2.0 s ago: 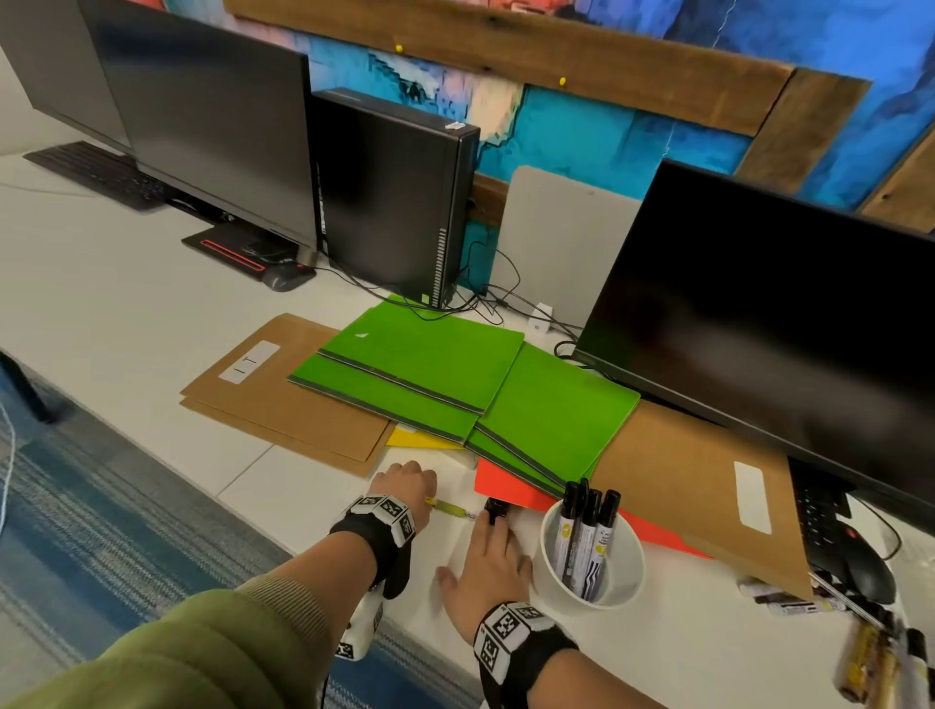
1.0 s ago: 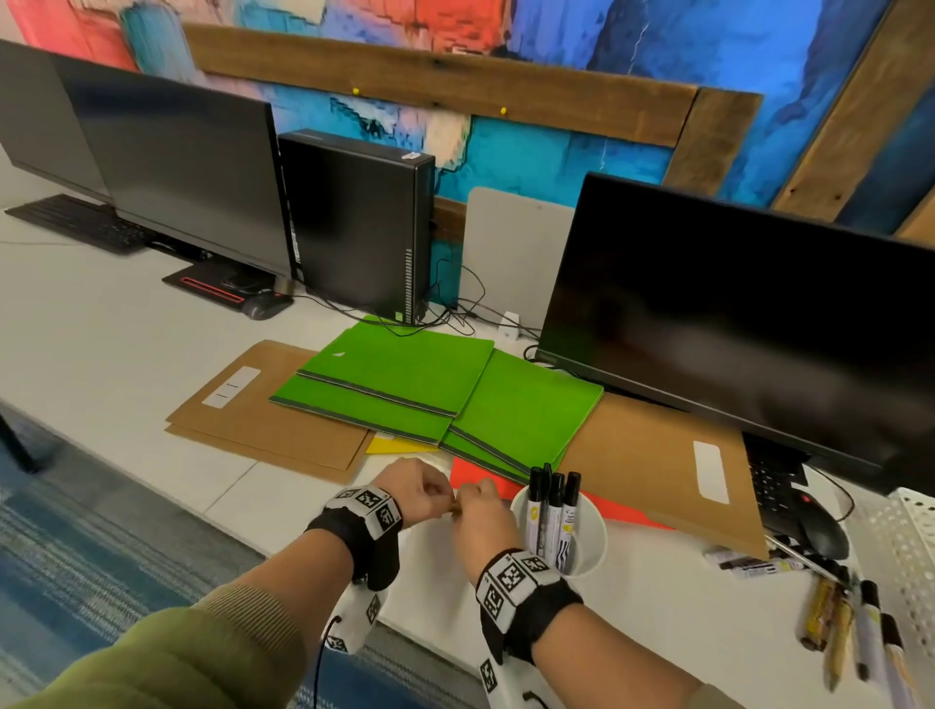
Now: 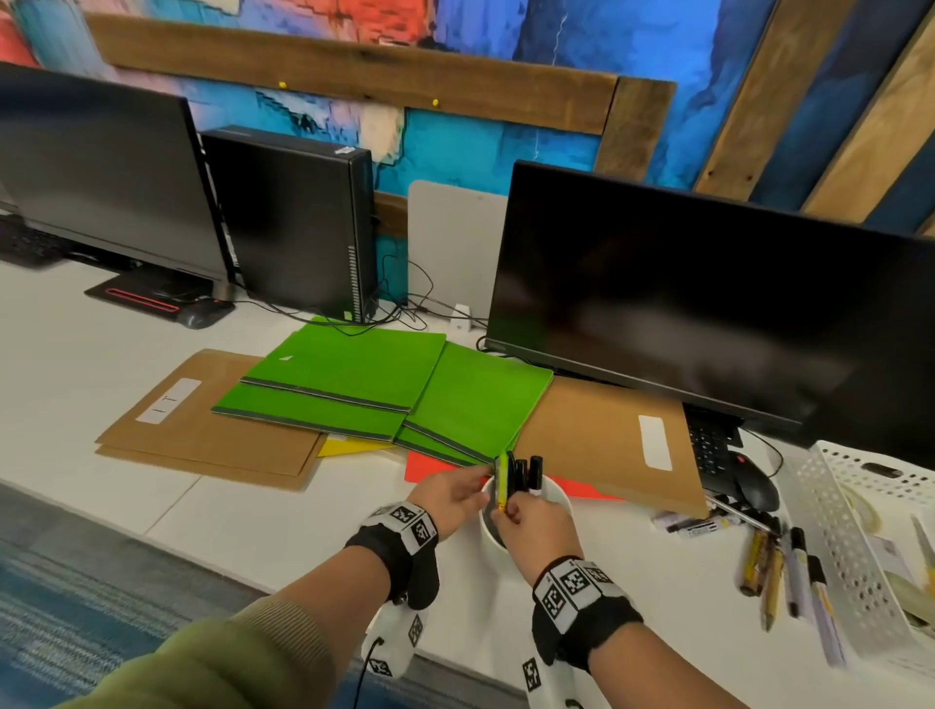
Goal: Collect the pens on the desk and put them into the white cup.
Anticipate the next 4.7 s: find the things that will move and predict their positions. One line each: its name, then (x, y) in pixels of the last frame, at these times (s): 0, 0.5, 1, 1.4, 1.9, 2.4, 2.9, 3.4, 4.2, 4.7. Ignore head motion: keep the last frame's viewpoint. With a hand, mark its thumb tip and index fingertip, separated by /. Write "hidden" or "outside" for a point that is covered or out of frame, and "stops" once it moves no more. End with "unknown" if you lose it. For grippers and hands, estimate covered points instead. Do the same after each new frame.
white cup: (526, 519) (522, 526) (556, 526) (605, 530) (637, 535) stops
yellow-green pen: (503, 482) (529, 490) stops
white marker with black cap: hidden hidden hidden hidden (703, 521) (703, 521) (705, 544) (678, 573) (609, 461) (598, 481)
gold marker with black cap: (752, 558) (752, 558) (752, 558) (752, 558) (752, 558) (752, 558) (752, 582) (741, 579) (652, 485) (616, 492)
left hand: (482, 498)/(487, 470) (499, 511)/(487, 471) (555, 527)/(525, 468) (606, 545)/(561, 471) (668, 528)/(668, 521) (710, 570)/(711, 539) (715, 562)/(694, 553) (696, 603)/(675, 586) (633, 504)/(628, 411) (590, 506)/(567, 459)
right hand: (494, 504)/(509, 518) (548, 499)/(555, 474) (597, 511)/(590, 493) (637, 514)/(620, 509) (739, 572)/(743, 543) (749, 588)/(736, 580) (755, 574)/(763, 551) (740, 570)/(752, 560) (657, 484)/(663, 482) (629, 505)/(639, 495)

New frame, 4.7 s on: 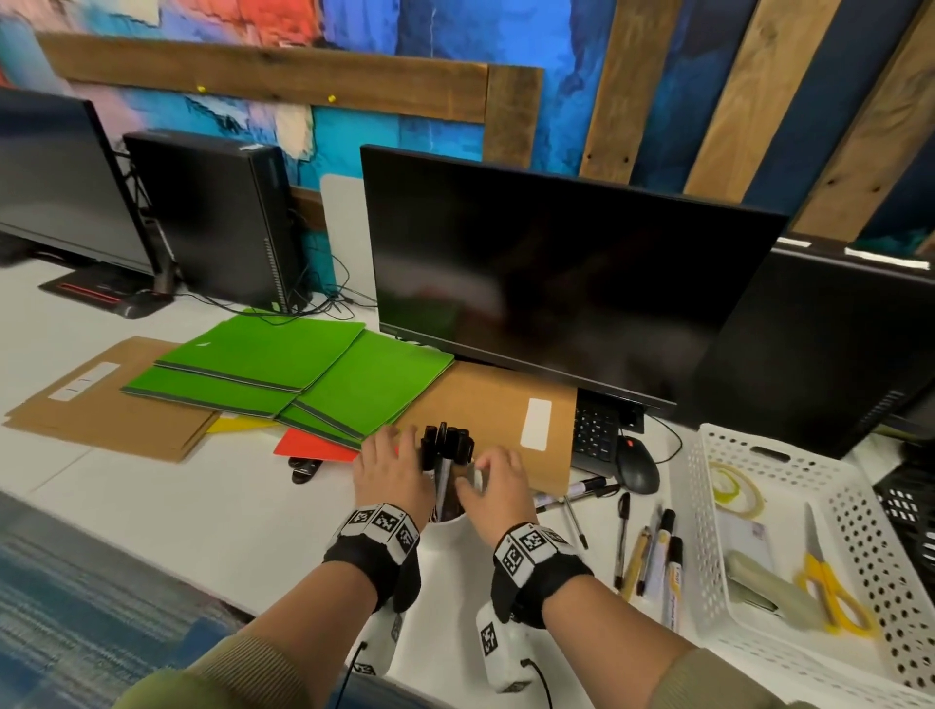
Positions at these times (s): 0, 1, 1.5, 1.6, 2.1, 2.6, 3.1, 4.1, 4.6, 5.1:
white marker with black cap: (570, 493) (579, 498) (569, 512) (566, 508) (554, 467) (428, 444) (429, 450) hidden hidden hidden
clear gray pen: (574, 523) (562, 519) (584, 520) (584, 521) (573, 468) (469, 442) (465, 464) stops
thin black pen: (584, 497) (584, 497) (584, 497) (584, 497) (584, 497) (584, 497) (584, 497) (603, 514) (595, 511) (579, 463)
thin black pen: (621, 538) (621, 538) (621, 538) (621, 538) (621, 538) (621, 538) (621, 538) (625, 515) (604, 543) (589, 476)
left hand: (427, 477)/(413, 432) (544, 530)/(547, 498) (528, 542)/(536, 512) (529, 547)/(539, 513) (548, 496)/(543, 509) (439, 462)/(425, 434) (431, 494)/(426, 408) (555, 556)/(578, 541) (557, 551)/(562, 518) (567, 511)/(571, 490)
right hand: (463, 476)/(476, 467) (568, 523)/(578, 512) (575, 537)/(598, 512) (571, 543)/(596, 517) (562, 489)/(561, 493) (462, 459)/(461, 456) (460, 467)/(466, 450) (617, 547)/(618, 534) (621, 541)/(626, 528) (574, 506)/(571, 499)

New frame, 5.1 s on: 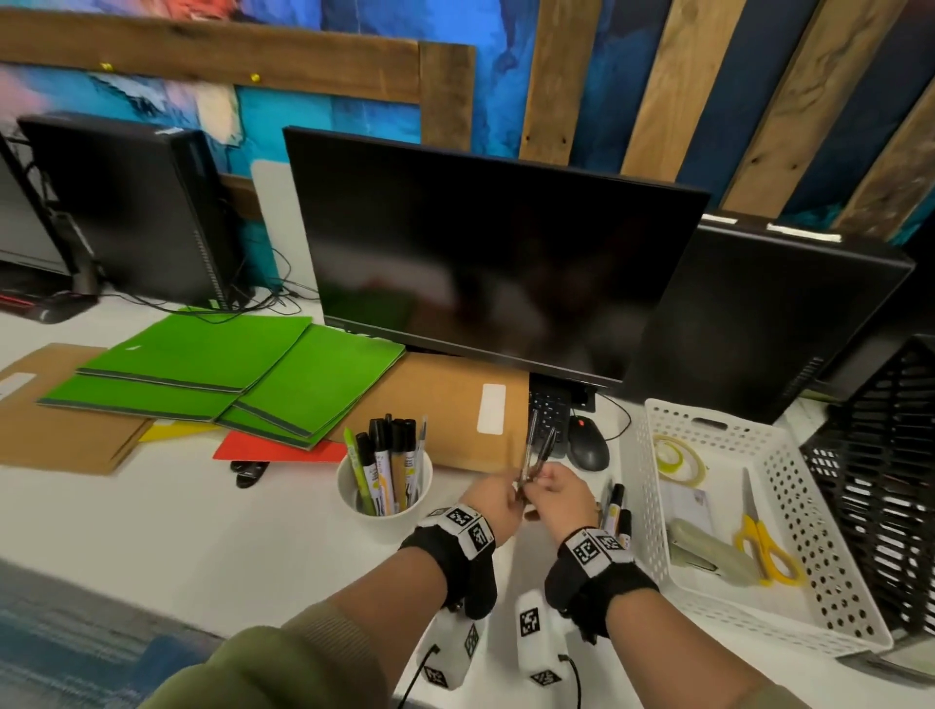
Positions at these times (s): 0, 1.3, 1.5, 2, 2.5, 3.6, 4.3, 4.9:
thin black pen: (527, 446) (374, 440) (367, 449) (347, 472) stops
thin black pen: (541, 458) (411, 444) (411, 447) (422, 460) stops
gold pen: (592, 527) (592, 527) (592, 527) (592, 527) hidden (526, 468) (384, 464) (364, 480)
white marker with black cap: (612, 512) (612, 512) (612, 512) (612, 512) (615, 503) (550, 459) (422, 455) (412, 459)
left hand: (517, 494)/(522, 473) (383, 449)/(363, 399) (375, 445)/(370, 400) (483, 476)/(498, 457) (553, 553)/(562, 544) (529, 487)/(526, 402) (392, 459)/(386, 392) (382, 479)/(389, 435)
right hand: (525, 488)/(522, 482) (408, 453)/(410, 415) (418, 455)/(406, 413) (515, 483)/(516, 463) (591, 531)/(598, 514) (542, 466)/(552, 477) (415, 459)/(426, 430) (420, 476)/(407, 445)

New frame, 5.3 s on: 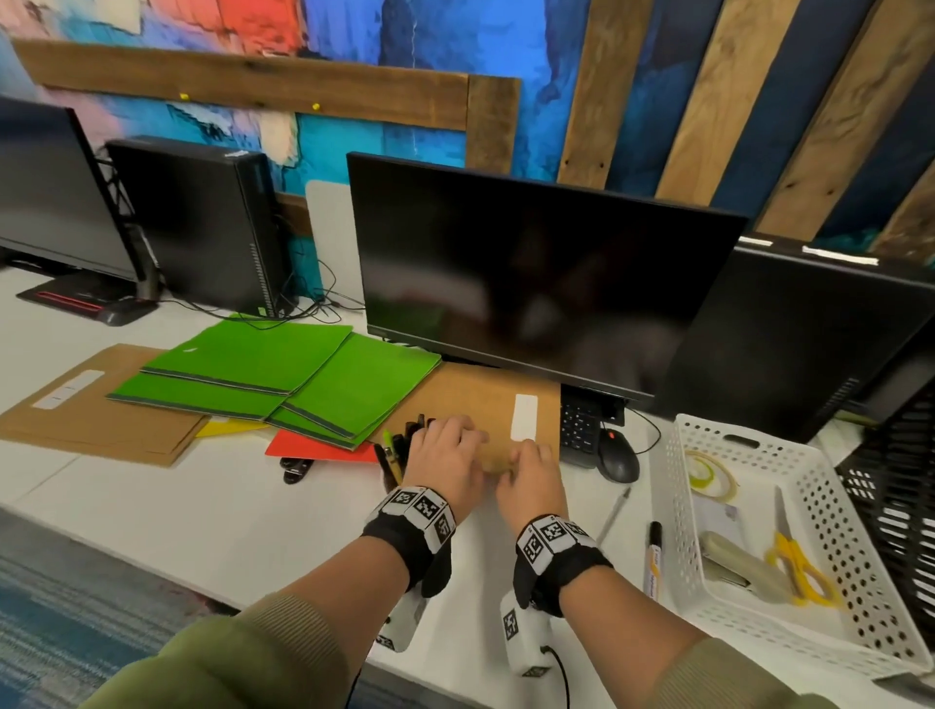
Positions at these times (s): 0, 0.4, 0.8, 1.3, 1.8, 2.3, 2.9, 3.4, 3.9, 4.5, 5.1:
white cup: (409, 493) (409, 493) (409, 493) (409, 493) (409, 493) (409, 493) (409, 493) (425, 487) (419, 487) (518, 515) (830, 700)
slim clear pen: (614, 516) (614, 516) (628, 499) (597, 506) (556, 465) (432, 430) (420, 450) (418, 463) stops
white marker with black cap: (653, 560) (656, 546) (658, 533) (635, 529) (572, 471) (483, 428) (445, 476) outside stops
left hand: (476, 474)/(485, 449) (560, 518)/(576, 510) (599, 533)/(614, 513) (571, 532)/(569, 524) (556, 490)/(559, 417) (441, 433)/(432, 365) (425, 482)/(421, 427) (445, 506)/(371, 430) (425, 538)/(427, 467) (511, 567)/(516, 471) outside/(786, 614)
right hand: (512, 467)/(510, 454) (613, 537)/(629, 518) (642, 554)/(652, 533) (636, 550)/(641, 527) (569, 488)/(591, 429) (491, 417)/(504, 378) (460, 471)/(453, 417) (431, 511)/(463, 458) (409, 531)/(451, 463) (508, 553)/(559, 493) outside/(869, 662)

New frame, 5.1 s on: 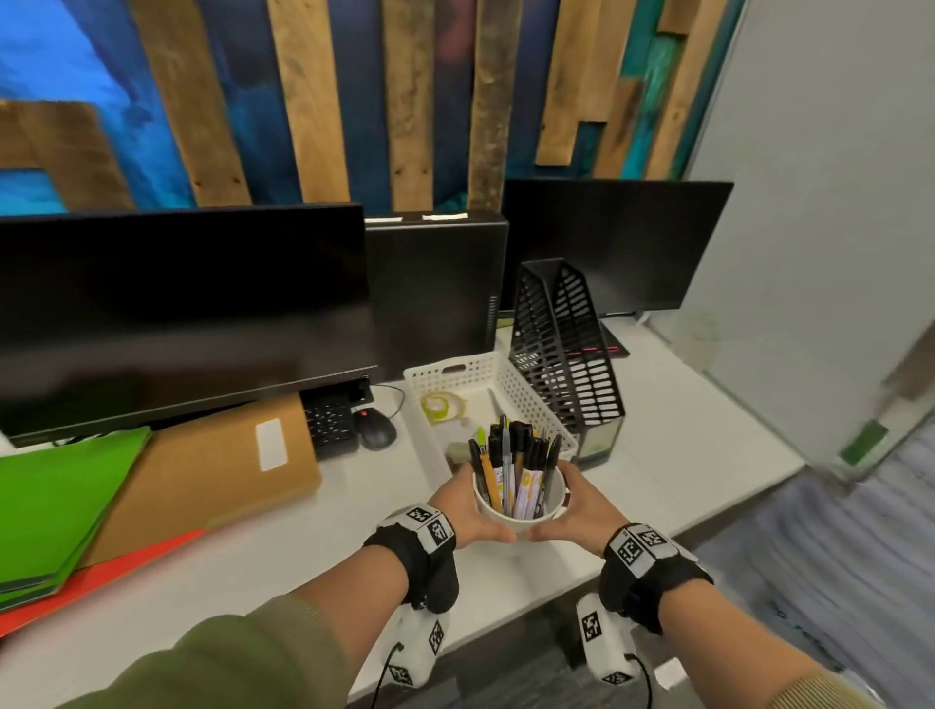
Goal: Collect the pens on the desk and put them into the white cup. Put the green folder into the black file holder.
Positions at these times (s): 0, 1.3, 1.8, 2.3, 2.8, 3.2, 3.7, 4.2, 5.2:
white cup: (520, 498) (589, 489) stops
left hand: (520, 539)/(496, 466) (540, 491)/(536, 461) (430, 478)/(437, 480) (244, 537)/(249, 529) (126, 560)/(126, 543) outside outside outside outside
right hand: (524, 538)/(537, 463) (610, 482)/(627, 438) (473, 478)/(467, 475) (323, 529)/(310, 528) (215, 532)/(205, 532) (103, 556)/(91, 552) outside outside outside

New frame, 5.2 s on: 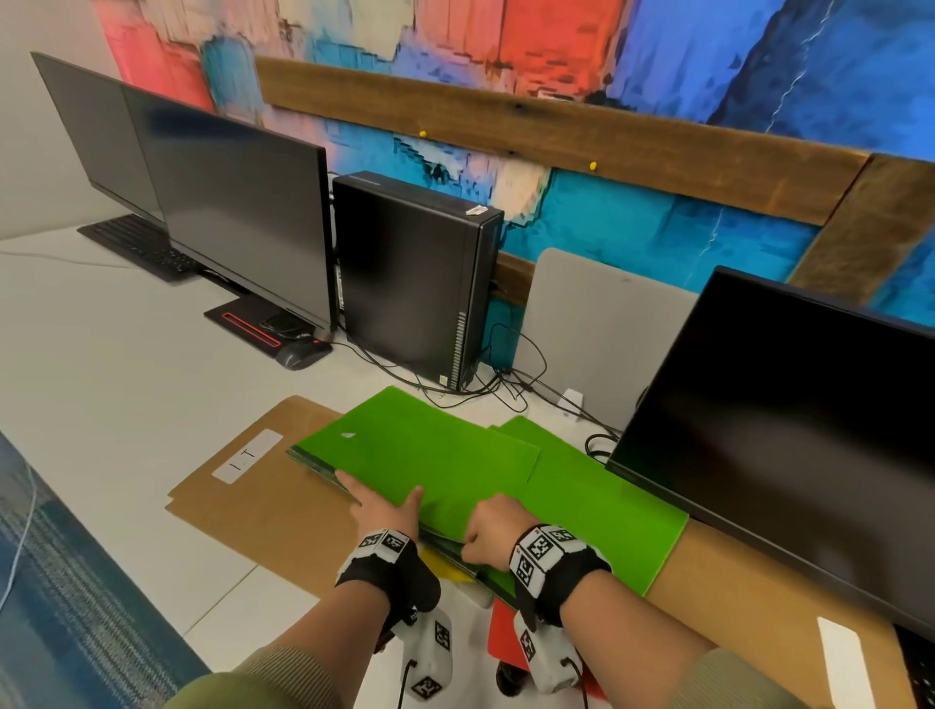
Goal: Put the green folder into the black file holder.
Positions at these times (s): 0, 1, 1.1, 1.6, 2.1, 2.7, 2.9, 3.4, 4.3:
green folders with dark spines: (416, 460) (507, 563) (541, 593) outside outside outside outside outside hidden
left hand: (419, 488)/(337, 472) (458, 561)/(407, 528) (484, 596)/(435, 550) outside/(601, 692) outside outside/(676, 682) outside/(696, 641) outside outside
right hand: (471, 546)/(492, 549) (604, 592)/(626, 560) (629, 623)/(650, 589) outside outside outside outside outside unknown

